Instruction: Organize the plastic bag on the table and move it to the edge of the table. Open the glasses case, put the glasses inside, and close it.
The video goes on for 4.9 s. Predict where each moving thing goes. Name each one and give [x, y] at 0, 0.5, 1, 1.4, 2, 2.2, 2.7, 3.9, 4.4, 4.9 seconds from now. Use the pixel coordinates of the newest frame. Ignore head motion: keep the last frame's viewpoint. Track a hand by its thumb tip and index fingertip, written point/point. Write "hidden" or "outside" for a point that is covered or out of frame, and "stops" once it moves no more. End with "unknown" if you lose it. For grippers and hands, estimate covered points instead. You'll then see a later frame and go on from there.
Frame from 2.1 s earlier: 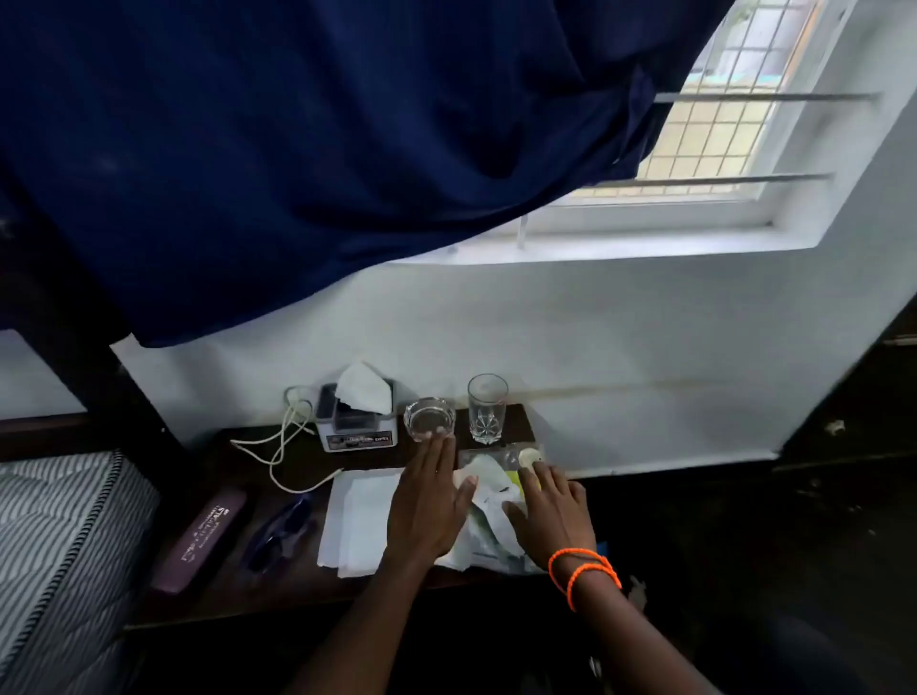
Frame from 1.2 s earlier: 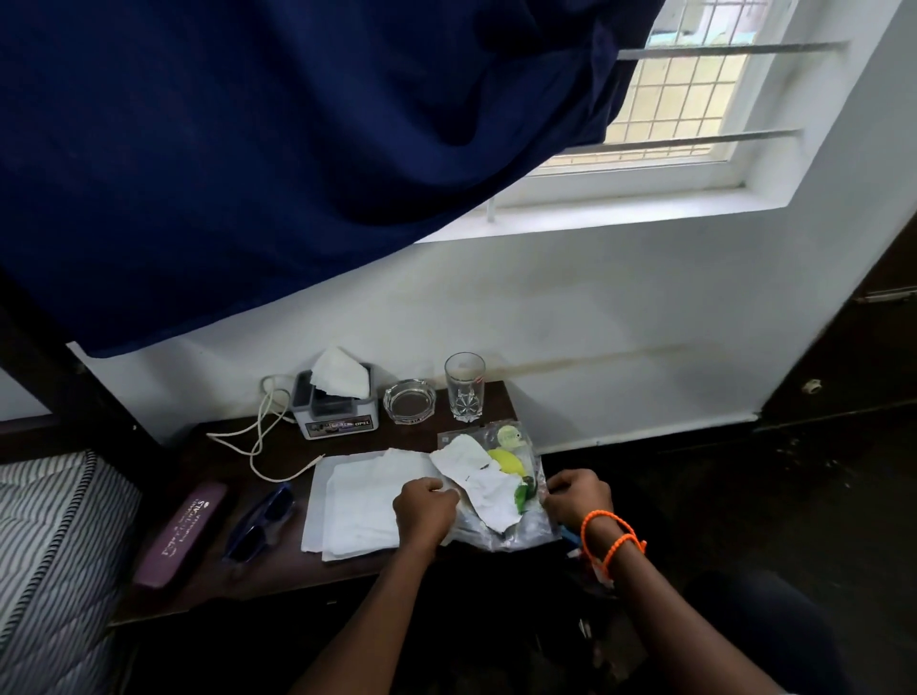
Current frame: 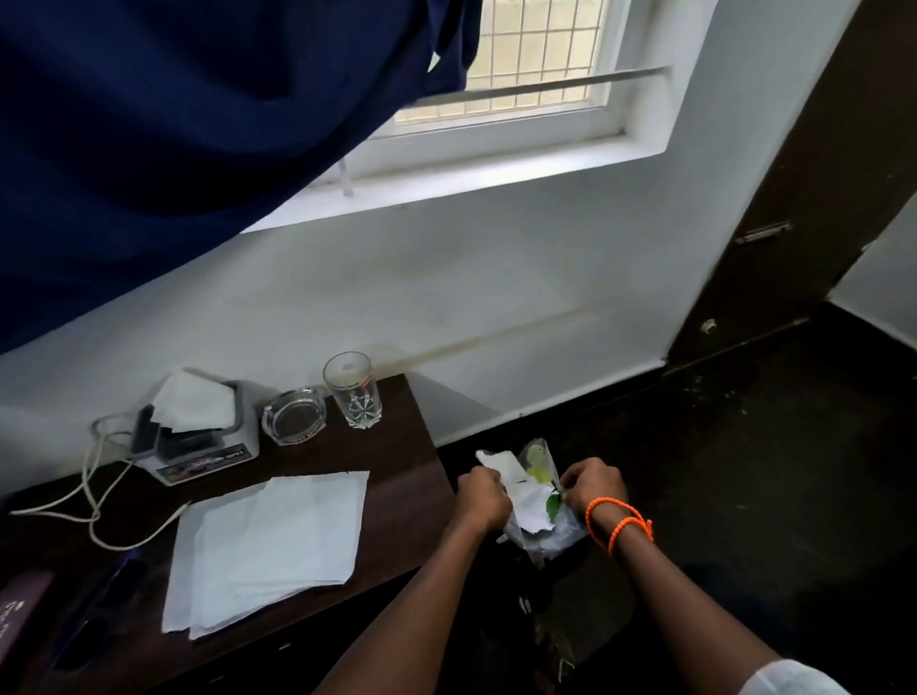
clear plastic bag with paper and scraps: [533, 502] [499, 536] [499, 536] [499, 536] hidden hidden hidden hidden hidden hidden
maroon glasses case: [14, 616] [14, 616] [14, 616] [14, 616] [17, 625] [28, 620] outside outside outside outside
left hand: [492, 503]/[501, 508] [473, 469]/[471, 447] [311, 507]/[300, 471] [95, 607]/[99, 573] outside outside outside outside outside outside
right hand: [572, 494]/[558, 490] [532, 480]/[524, 464] [361, 483]/[349, 473] [160, 557]/[145, 550] [7, 604]/[10, 611] [12, 604]/[7, 607] outside outside outside unknown

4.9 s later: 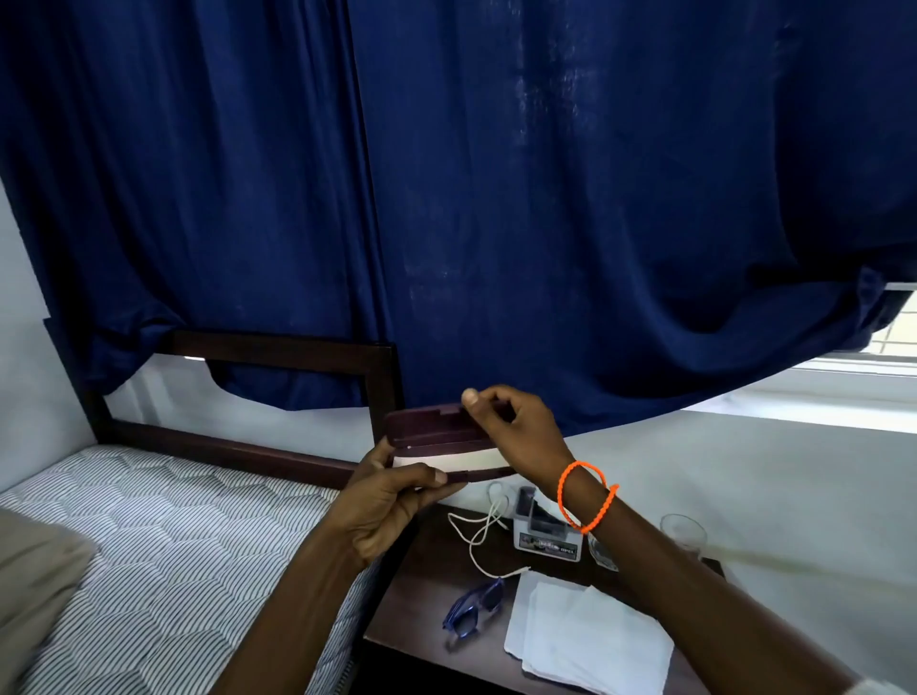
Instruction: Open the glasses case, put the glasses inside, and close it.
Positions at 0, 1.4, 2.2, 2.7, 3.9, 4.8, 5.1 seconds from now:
maroon glasses case: [450, 443] [409, 515] [418, 503] [429, 461] [448, 438] [460, 422] [458, 416]
blue sunglasses: [473, 608] [467, 610] [474, 572] [514, 428] [444, 444] [454, 438] [450, 431]
left hand: [446, 487]/[444, 439] [367, 500]/[398, 501] [376, 485]/[406, 488] [384, 447]/[418, 451] [403, 418]/[441, 431] [409, 404]/[451, 415] [406, 400]/[447, 409]
right hand: [467, 393]/[469, 416] [491, 597]/[463, 574] [489, 578]/[481, 562] [519, 450]/[534, 430] [465, 436]/[461, 432] [473, 421]/[469, 421] [476, 426]/[481, 407]

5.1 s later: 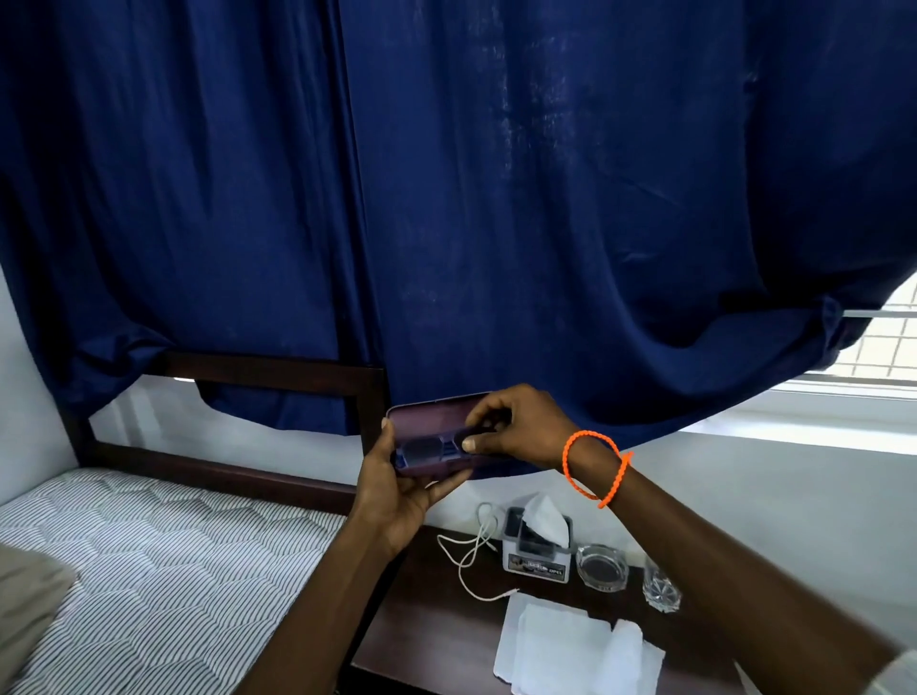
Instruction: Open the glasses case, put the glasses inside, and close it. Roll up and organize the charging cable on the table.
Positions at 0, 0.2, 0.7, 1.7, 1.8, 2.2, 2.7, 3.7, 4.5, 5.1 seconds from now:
maroon glasses case: [447, 436] [444, 430] [447, 429] [446, 466] [445, 468] [445, 478] [430, 551] [417, 610] [415, 620] [415, 620]
white charging cable: [474, 546] [474, 546] [474, 546] [474, 546] [474, 546] [474, 546] [474, 546] [474, 546] [463, 532] [475, 436]
left hand: [398, 421]/[437, 429] [394, 415]/[431, 424] [382, 405]/[432, 417] [442, 463]/[442, 460] [442, 466]/[441, 464] [438, 475]/[436, 468] [429, 551]/[426, 552] [417, 610]/[406, 618] [423, 554]/[422, 558] [481, 454]/[464, 451]
right hand: [465, 445]/[470, 427] [478, 402]/[502, 397] [483, 376]/[467, 409] [476, 434]/[486, 432] [475, 437]/[486, 436] [472, 448]/[483, 450] [434, 551]/[442, 547] [414, 624]/[432, 618] [459, 524]/[463, 538] [484, 441]/[496, 450]

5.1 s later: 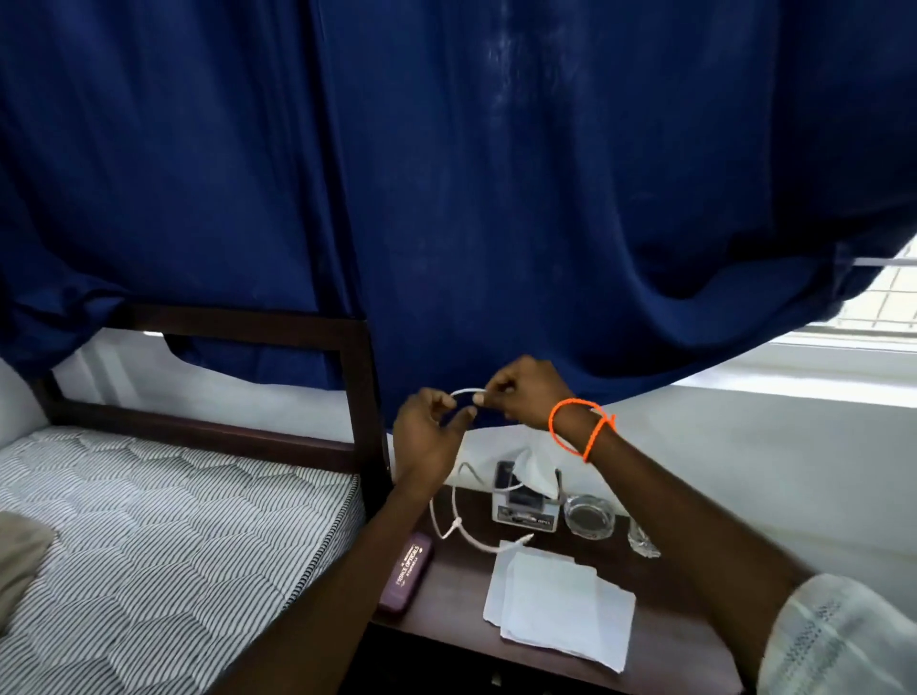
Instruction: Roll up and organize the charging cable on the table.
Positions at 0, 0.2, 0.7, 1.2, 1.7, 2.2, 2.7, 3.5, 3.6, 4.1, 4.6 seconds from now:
white charging cable: [467, 393] [503, 316] [606, 211] [619, 282] [653, 251] [636, 284] [584, 314] [657, 220] [657, 220] [589, 234] [567, 274]
left hand: [472, 410]/[454, 408] [487, 353]/[467, 344] [497, 327]/[509, 338] [534, 284]/[545, 296] [537, 332]/[553, 358] [505, 273]/[538, 287] [478, 270]/[449, 244] [535, 354]/[553, 360] [549, 352]/[572, 358] [534, 245]/[549, 221] [503, 316]/[502, 306]
right hand: [476, 397]/[488, 407] [499, 330]/[507, 338] [576, 246]/[573, 255] [548, 288]/[545, 291] [610, 266]/[605, 277] [594, 305]/[593, 317] [549, 348]/[545, 354] [585, 256]/[579, 251] [585, 256]/[576, 255] [533, 319]/[526, 331] [565, 325]/[553, 323]

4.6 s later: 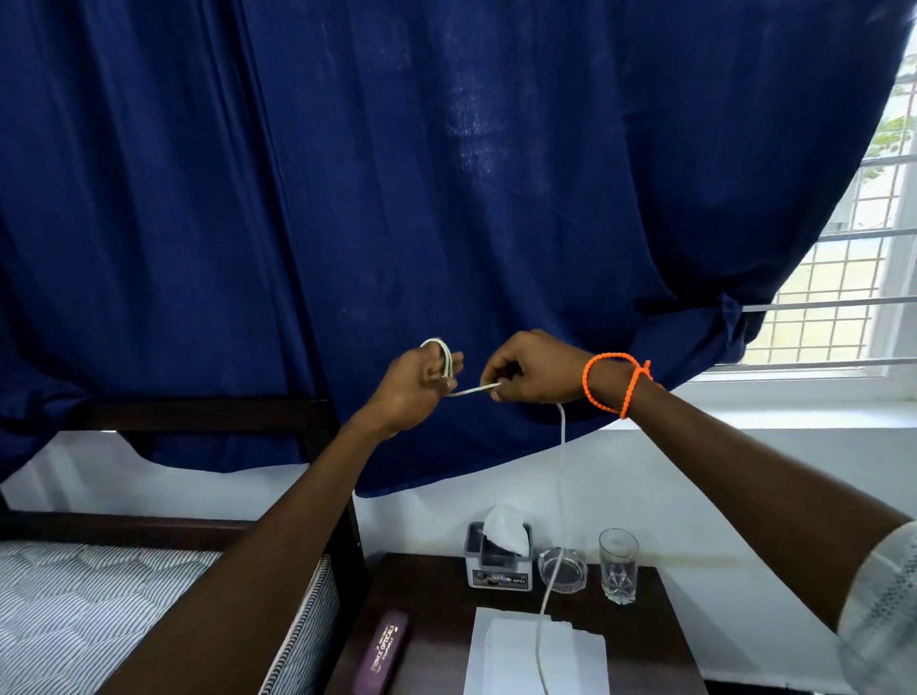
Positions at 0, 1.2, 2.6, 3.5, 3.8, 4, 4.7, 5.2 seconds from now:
white charging cable: [451, 373] [464, 358] [464, 388] [461, 398] [473, 417] [480, 421] [462, 395] [470, 407]
left hand: [446, 387]/[445, 377] [471, 356]/[473, 339] [469, 388]/[496, 365] [420, 344]/[467, 376] [448, 362]/[493, 408] [480, 387]/[503, 416] [435, 366]/[469, 379] [442, 365]/[462, 390]
right hand: [496, 392]/[487, 391] [485, 398]/[492, 414] [494, 376]/[487, 384] [494, 413]/[490, 413] [505, 384]/[497, 380] [496, 380]/[488, 377] [473, 369]/[456, 366] [466, 378]/[455, 380]

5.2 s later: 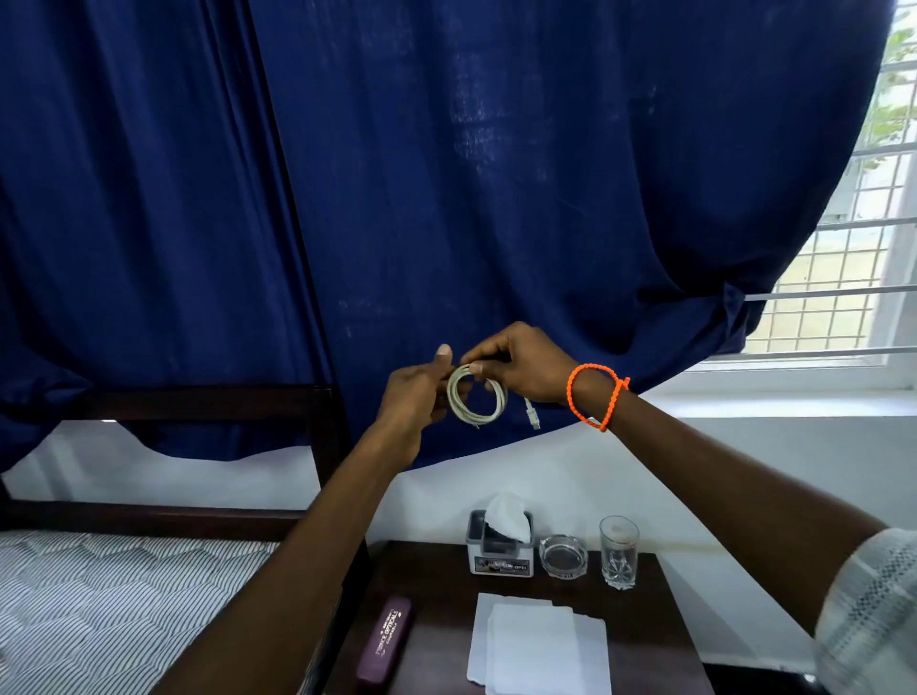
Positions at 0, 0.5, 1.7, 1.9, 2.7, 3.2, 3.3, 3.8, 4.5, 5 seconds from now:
white charging cable: [476, 394] [465, 400] [463, 393] [458, 396] [457, 459] [445, 513] [443, 523] [436, 547] [426, 508] [441, 506]
left hand: [448, 352]/[467, 377] [445, 381]/[455, 387] [445, 378]/[440, 373] [440, 386]/[432, 379] [442, 450]/[447, 450] [432, 491]/[438, 505] [429, 508]/[435, 518] [427, 530]/[435, 535] [413, 497]/[413, 485] [426, 494]/[432, 494]
right hand: [472, 365]/[461, 367] [490, 386]/[481, 381] [469, 410]/[495, 384] [450, 418]/[468, 412] [463, 444]/[471, 444] [455, 512]/[462, 502] [452, 523]/[460, 513] [442, 547]/[446, 537] [426, 532]/[427, 529] [473, 511]/[469, 502]

